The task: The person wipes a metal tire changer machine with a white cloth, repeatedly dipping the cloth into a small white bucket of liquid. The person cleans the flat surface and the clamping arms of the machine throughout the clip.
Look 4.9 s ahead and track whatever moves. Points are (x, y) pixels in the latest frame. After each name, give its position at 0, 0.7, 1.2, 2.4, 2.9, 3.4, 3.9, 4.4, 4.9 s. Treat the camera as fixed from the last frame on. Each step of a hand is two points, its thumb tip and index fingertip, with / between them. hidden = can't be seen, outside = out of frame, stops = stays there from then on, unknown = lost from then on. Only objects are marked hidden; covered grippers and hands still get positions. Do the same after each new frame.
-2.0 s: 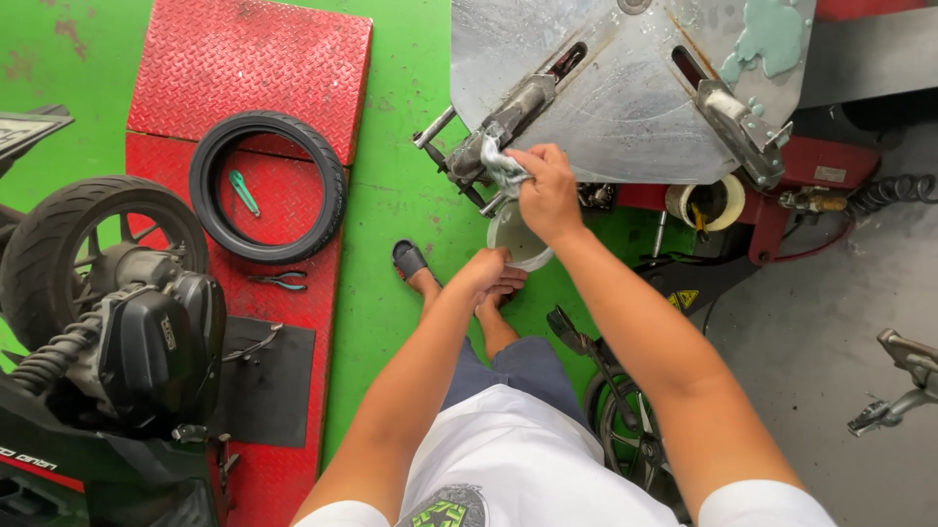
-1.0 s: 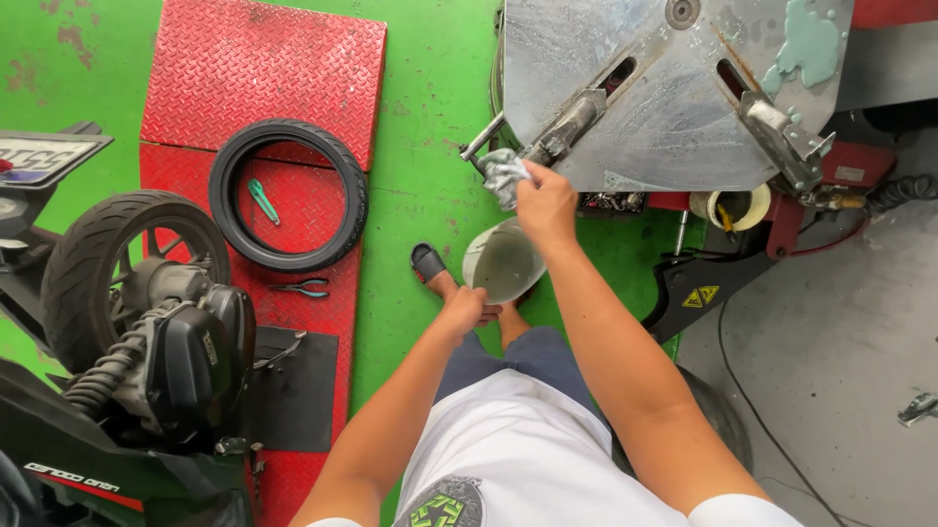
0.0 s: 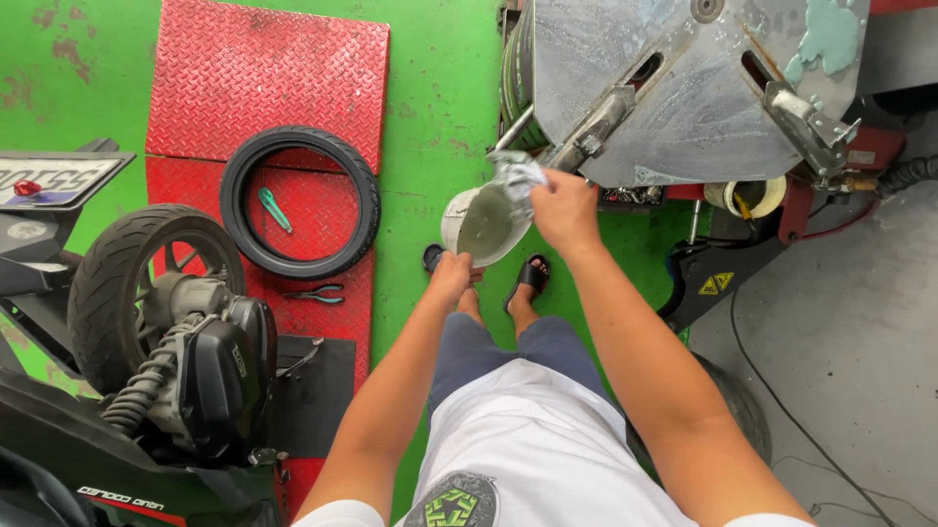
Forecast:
white cloth: (517, 179) (523, 108) (518, 158) hidden (494, 241) (488, 242) (482, 243) (475, 244) (505, 168)
small white bucket: (485, 224) (481, 218) (477, 212) (477, 219) (494, 216) (517, 218) (503, 222) (502, 238) (487, 184)
left hand: (470, 261)/(466, 261) (463, 260)/(470, 251) (462, 257)/(458, 254) (446, 271)/(446, 264) (454, 267)/(460, 258) (472, 271)/(482, 261) (470, 280)/(480, 260) (466, 288)/(476, 272) (443, 231)/(449, 204)
right hand: (543, 194)/(528, 176) (556, 93)/(535, 84) (540, 143)/(522, 139) (456, 242)/(462, 228) (472, 230)/(493, 220) (485, 246)/(459, 216) (478, 239)/(469, 210) (474, 230)/(477, 209) (453, 189)/(467, 182)

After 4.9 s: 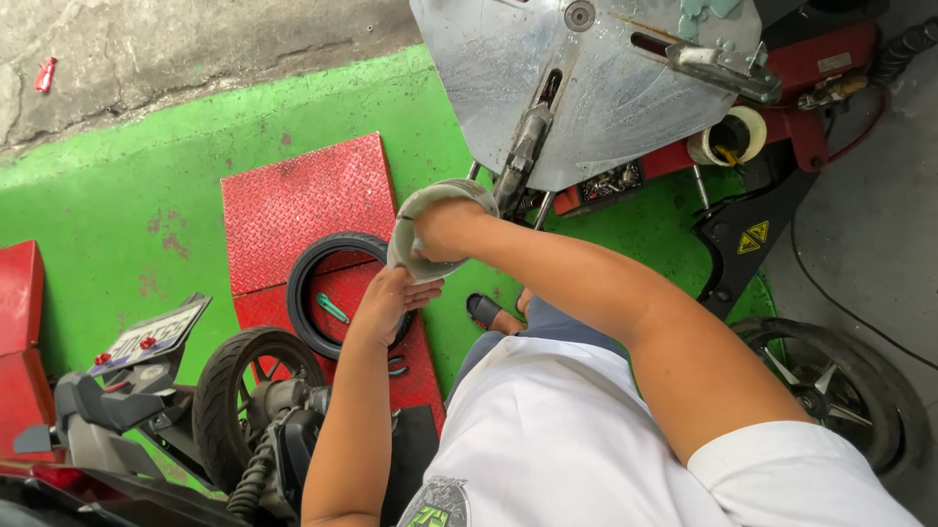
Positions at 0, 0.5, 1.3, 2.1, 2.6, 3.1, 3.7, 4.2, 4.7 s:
white cloth: (450, 211) (448, 135) (492, 53) hidden hidden hidden (492, 86) (502, 16) hidden
small white bucket: (441, 228) (473, 106) (510, 51) (511, 63) stops
left hand: (414, 276)/(420, 254) (442, 148)/(462, 148) (469, 57)/(475, 86) outside outside outside outside outside outside/(206, 1)
right hand: (411, 242)/(427, 232) (463, 153)/(462, 141) outside outside outside outside (499, 107)/(512, 87) (483, 32)/(518, 26) (489, 77)/(509, 82)

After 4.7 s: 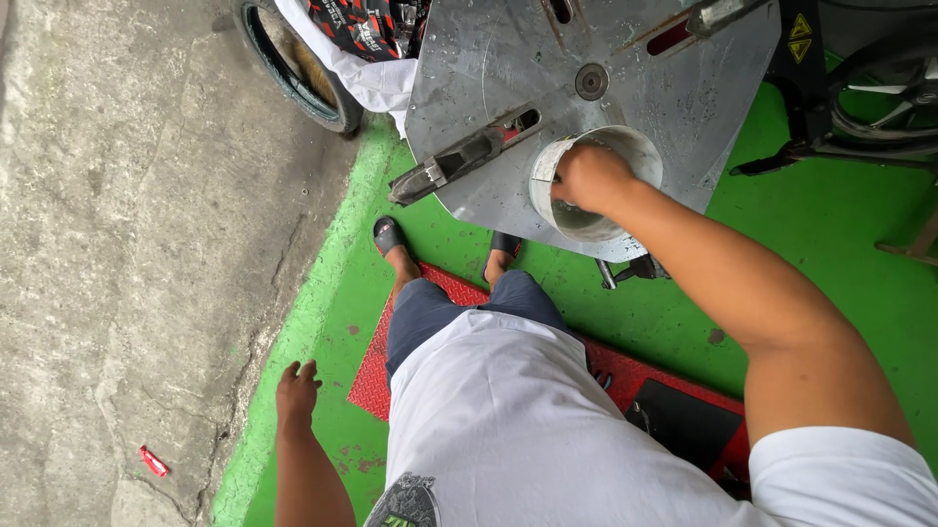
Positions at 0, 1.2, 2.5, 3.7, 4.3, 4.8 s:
left hand: (312, 361)/(296, 364) (327, 359)/(311, 359) (329, 374)/(314, 376) (331, 371)/(322, 370) (341, 390)/(338, 391) (327, 430)/(330, 432)
right hand: (553, 194)/(568, 177) (585, 184)/(588, 178) (569, 201)/(566, 186) (615, 167)/(627, 165) (315, 156)/(323, 135) unknown

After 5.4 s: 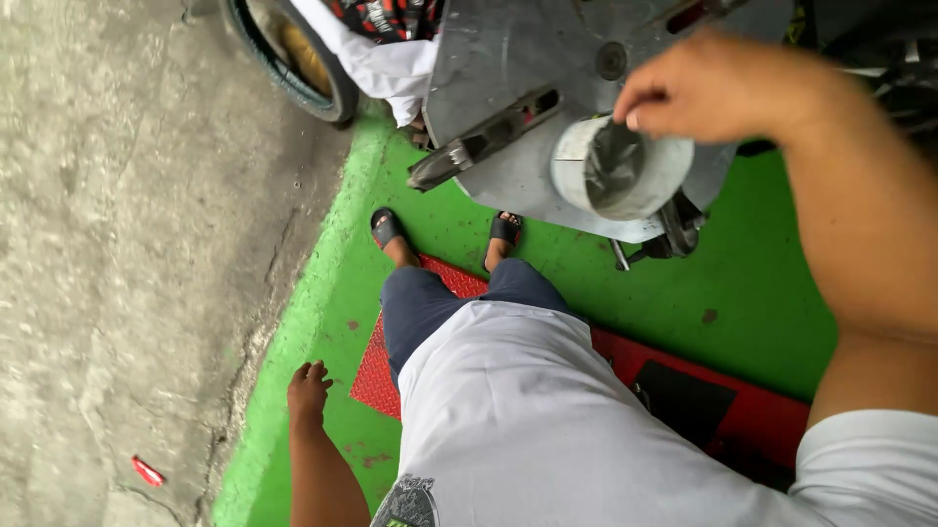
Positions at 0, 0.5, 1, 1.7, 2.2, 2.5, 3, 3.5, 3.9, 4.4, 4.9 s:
white cloth: (613, 164) (574, 174) (604, 172) hidden hidden hidden hidden (625, 156) (617, 165) (609, 175) (617, 173)
left hand: (320, 361)/(308, 366) (337, 351)/(319, 353) (336, 365)/(324, 365) (347, 387)/(343, 390) (352, 424)/(353, 426) (335, 387)/(339, 384) (329, 305)/(311, 294) (343, 288)/(327, 271) (352, 296)/(335, 279) (344, 322)/(327, 309) (343, 352)/(328, 350)
right hand: (633, 127)/(623, 122) (574, 155)/(582, 148) (628, 147)/(647, 162) (433, 50)/(441, 52) outside (458, 28)/(456, 35) (594, 187)/(587, 161) (659, 174)/(633, 156) (639, 171)/(629, 150) (604, 176)/(606, 170) (651, 131)/(649, 135)

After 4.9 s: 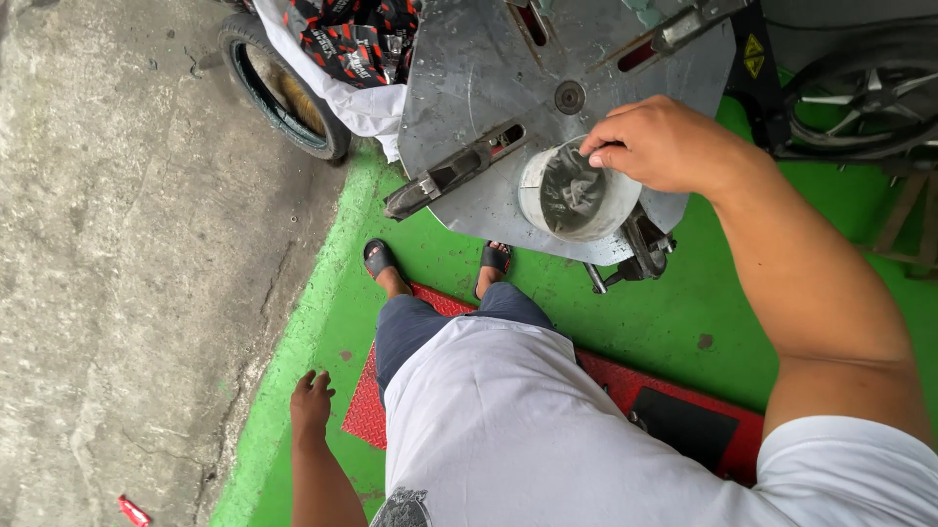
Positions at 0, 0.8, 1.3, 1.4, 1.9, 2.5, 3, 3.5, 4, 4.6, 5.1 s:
white cloth: (576, 193) (576, 193) (576, 193) (576, 193) (553, 208) (556, 190) (569, 192) (583, 194) (578, 167) (577, 190) (575, 197)
left hand: (327, 373)/(313, 372) (334, 420)/(336, 421) (313, 412)/(314, 413) (315, 400)/(315, 396) (307, 326)/(293, 315) (330, 374)/(322, 369) (341, 403)/(335, 401) (351, 383)/(342, 387) (378, 384)/(370, 388) (400, 390)/(392, 392) (379, 363)/(366, 365)
right hand: (592, 153)/(593, 157) outside (404, 75)/(408, 65) (539, 147)/(531, 147) (572, 215)/(546, 192) (582, 195)/(548, 182) (567, 227)/(546, 197) (578, 214)/(566, 194) (566, 185)/(578, 176) (591, 210)/(563, 184) (592, 203)/(566, 191)

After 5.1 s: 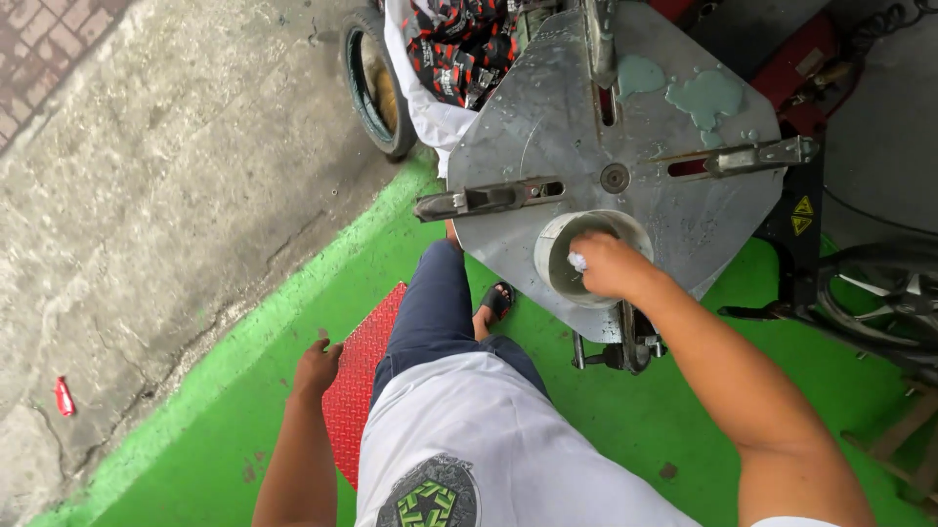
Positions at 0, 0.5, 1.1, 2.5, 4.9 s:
white cloth: (577, 261) hidden hidden hidden (903, 244)
small white bucket: (592, 258) (592, 258) (558, 234) (542, 117) (638, 158)
left hand: (341, 343)/(328, 341) (342, 340)/(330, 336) (344, 336)/(332, 333) (309, 401)/(300, 398) (550, 176)/(566, 192)
right hand: (589, 270)/(572, 251) (563, 282)/(553, 247) (531, 266)/(539, 247) (498, 88)/(517, 112) (909, 231)/(920, 230)

